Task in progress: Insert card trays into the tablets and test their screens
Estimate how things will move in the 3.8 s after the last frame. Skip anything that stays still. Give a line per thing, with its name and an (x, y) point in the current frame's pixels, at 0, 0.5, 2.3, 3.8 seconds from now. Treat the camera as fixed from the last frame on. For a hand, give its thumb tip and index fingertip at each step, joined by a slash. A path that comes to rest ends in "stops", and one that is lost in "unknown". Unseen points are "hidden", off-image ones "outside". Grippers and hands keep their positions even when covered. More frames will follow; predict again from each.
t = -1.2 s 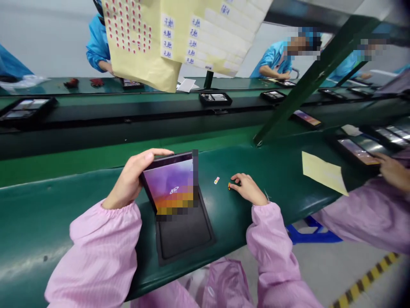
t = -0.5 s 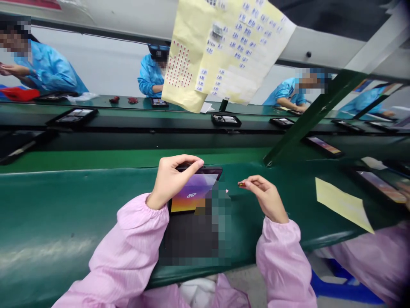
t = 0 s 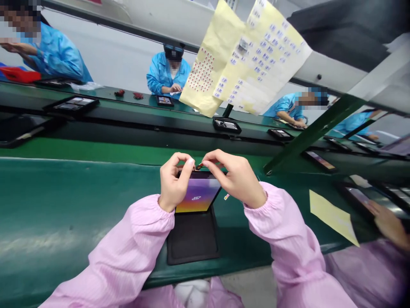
small orange card tray: (199, 166) (196, 169) (189, 157) (184, 162)
black tablet: (16, 129) (16, 129) (16, 129) (95, 172)
black foam tray with tape: (19, 137) (19, 137) (19, 137) (97, 181)
left hand: (193, 161)/(192, 164) (192, 160)/(192, 165) (173, 162)/(182, 161) (101, 209)/(91, 207)
right hand: (205, 164)/(203, 166) (198, 169)/(201, 172) (210, 178)/(211, 168) (212, 177)/(208, 172)

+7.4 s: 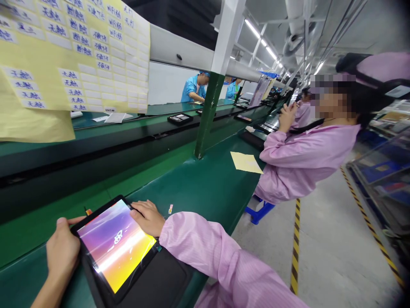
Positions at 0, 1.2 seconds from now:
black tablet: (117, 242) (113, 227)
small orange card tray: (88, 211) (70, 195)
right hand: (129, 213)/(128, 204) (121, 239)/(131, 193)

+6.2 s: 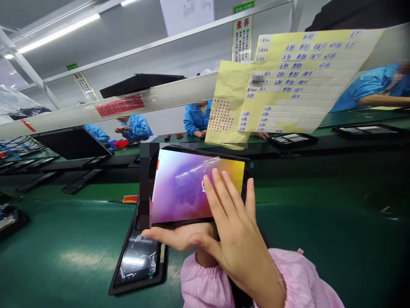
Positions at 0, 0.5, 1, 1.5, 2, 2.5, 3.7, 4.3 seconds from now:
black tablet: hidden hidden (205, 188) (215, 208) (224, 215) (228, 216) (239, 244) (231, 240)
small orange card tray: hidden hidden (164, 158) (219, 172) (237, 181) (244, 172) (352, 265) (350, 264)
right hand: (188, 236)/(205, 181) (167, 292)/(194, 209) (234, 216)/(228, 194) (241, 181)/(236, 172) (238, 178)/(240, 184) (244, 179)/(244, 181) (357, 260)/(356, 263) (235, 263)/(232, 230)

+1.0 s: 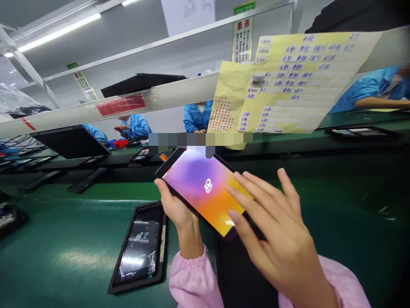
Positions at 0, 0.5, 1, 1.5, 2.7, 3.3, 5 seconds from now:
black tablet: (205, 187) (215, 207) (223, 214) (228, 214) (238, 243) (230, 239) hidden
small orange card tray: (164, 157) (219, 171) (237, 180) (244, 171) (349, 264) stops
left hand: (161, 176)/(182, 167) (196, 179)/(205, 193) (213, 182)/(216, 200) (218, 182)/(218, 199) (215, 202)/(220, 209) (201, 208)/(208, 201) unknown
right hand: (234, 214)/(228, 192) (241, 180)/(236, 171) (238, 177)/(240, 183) (244, 178)/(244, 180) (354, 258)/(354, 261) (235, 261)/(231, 229) (274, 272)/(276, 245)

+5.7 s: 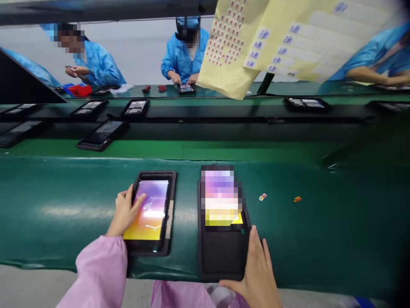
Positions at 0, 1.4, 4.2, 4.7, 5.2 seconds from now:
black tablet: (221, 198) (227, 150) (314, 138) stops
black foam tray: (223, 241) (227, 170) (321, 152) stops
black tablet: (149, 210) (192, 217) hidden hidden (202, 214)
black foam tray with tape: (150, 218) (194, 225) (205, 254) stops
tablet in black tray: (102, 134) (102, 134) (144, 133) (119, 165) (101, 196)
left hand: (144, 195)/(135, 184) (189, 179)/(180, 182) (157, 152)/(151, 149) (125, 194)/(121, 188) (174, 174)/(192, 175)
right hand: (216, 275)/(249, 231) (225, 188)/(248, 159) unknown

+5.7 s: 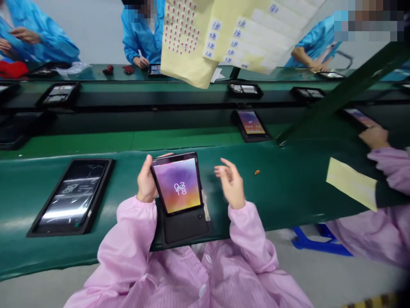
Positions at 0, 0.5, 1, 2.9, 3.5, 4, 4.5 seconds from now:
small orange card tray: (257, 172) (257, 173) (208, 165) (168, 154) (199, 140) stops
black tablet: (178, 185) (179, 186) (171, 194) (179, 187) (197, 177) (207, 168) (207, 168)
tablet in black tray: (17, 128) (17, 128) (17, 128) (17, 128) (17, 128) (63, 117) (79, 122)
left hand: (148, 154)/(169, 156) (164, 165)/(172, 165) (164, 169)/(165, 169) (151, 169)/(160, 159) (189, 177)/(176, 163) (92, 134)/(82, 139) (90, 141)/(79, 142)
right hand: (221, 170)/(222, 160) (259, 166)/(260, 164) (215, 163)/(217, 162) (194, 178)/(196, 164) (210, 177)/(216, 163) (225, 180)/(231, 164) (209, 199)/(210, 185)

